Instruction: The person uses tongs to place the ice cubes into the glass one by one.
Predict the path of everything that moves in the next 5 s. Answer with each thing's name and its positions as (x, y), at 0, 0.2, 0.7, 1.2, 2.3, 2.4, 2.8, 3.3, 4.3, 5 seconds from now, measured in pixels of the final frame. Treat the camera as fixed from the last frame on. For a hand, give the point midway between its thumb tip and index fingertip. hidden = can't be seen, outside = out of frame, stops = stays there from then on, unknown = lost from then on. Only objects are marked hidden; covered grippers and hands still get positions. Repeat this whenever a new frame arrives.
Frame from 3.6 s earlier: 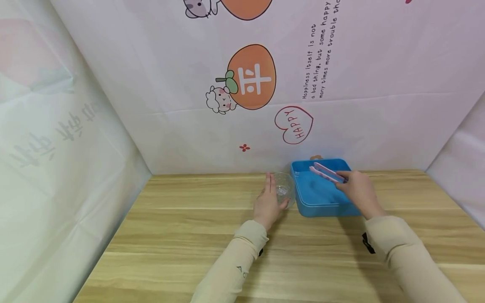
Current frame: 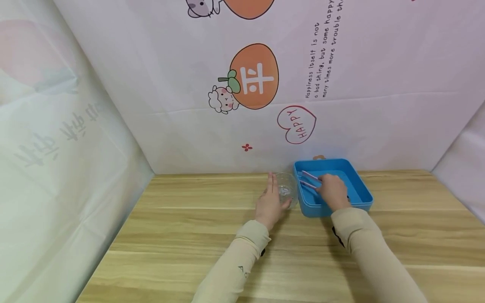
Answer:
pink tongs: (311, 181) (310, 179) (308, 179) (311, 180) (319, 173) (320, 171) (325, 168) (314, 171) (299, 185) (306, 173)
clear ice cube: hidden hidden (300, 174) (301, 174) (308, 168) (309, 166) (311, 162) (297, 164) (283, 180) hidden
right hand: (321, 184) (319, 184) (318, 183) (323, 183) (330, 178) (331, 176) (336, 174) (326, 176) (312, 189) (318, 179)

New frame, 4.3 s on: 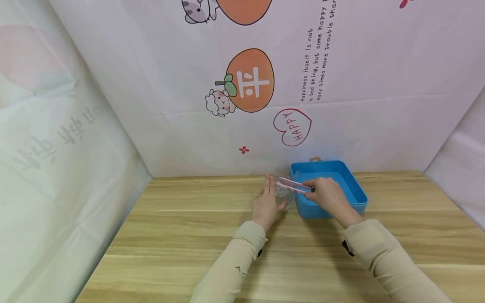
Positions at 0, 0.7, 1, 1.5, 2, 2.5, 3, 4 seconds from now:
pink tongs: (296, 186) (302, 175) (309, 172) (309, 181) (306, 182) (305, 180) (308, 180) (325, 171)
clear ice cube: hidden hidden hidden hidden (298, 176) (298, 175) (299, 175) (311, 164)
right hand: (308, 190) (314, 180) (321, 176) (320, 186) (315, 186) (317, 187) (319, 185) (336, 176)

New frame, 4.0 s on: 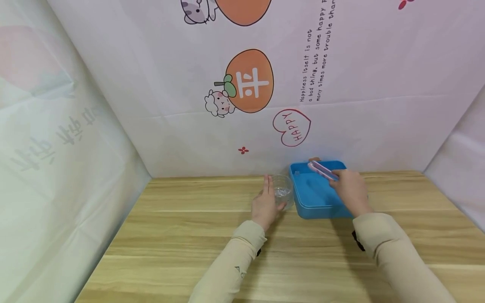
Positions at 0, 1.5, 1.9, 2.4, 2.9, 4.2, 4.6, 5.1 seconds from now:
pink tongs: (324, 172) (299, 188) (302, 176) (308, 170) (308, 178) (303, 178) (303, 179) (311, 178)
clear ice cube: (311, 164) (280, 186) hidden hidden hidden hidden hidden hidden
right hand: (335, 177) (311, 193) (315, 181) (319, 175) (320, 183) (313, 183) (313, 183) (322, 182)

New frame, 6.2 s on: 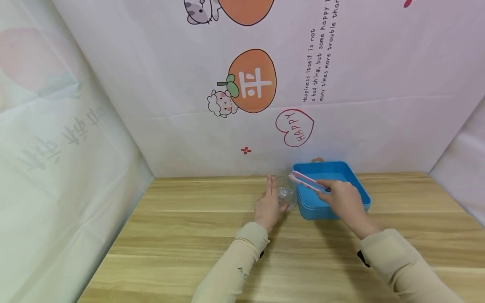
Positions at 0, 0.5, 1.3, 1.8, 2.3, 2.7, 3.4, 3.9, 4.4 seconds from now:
pink tongs: (309, 183) (304, 189) (304, 189) (303, 189) (304, 190) (305, 184) (375, 166) (387, 190) (389, 199)
right hand: (323, 188) (315, 194) (316, 194) (315, 194) (315, 196) (318, 191) (384, 176) (398, 200) (401, 207)

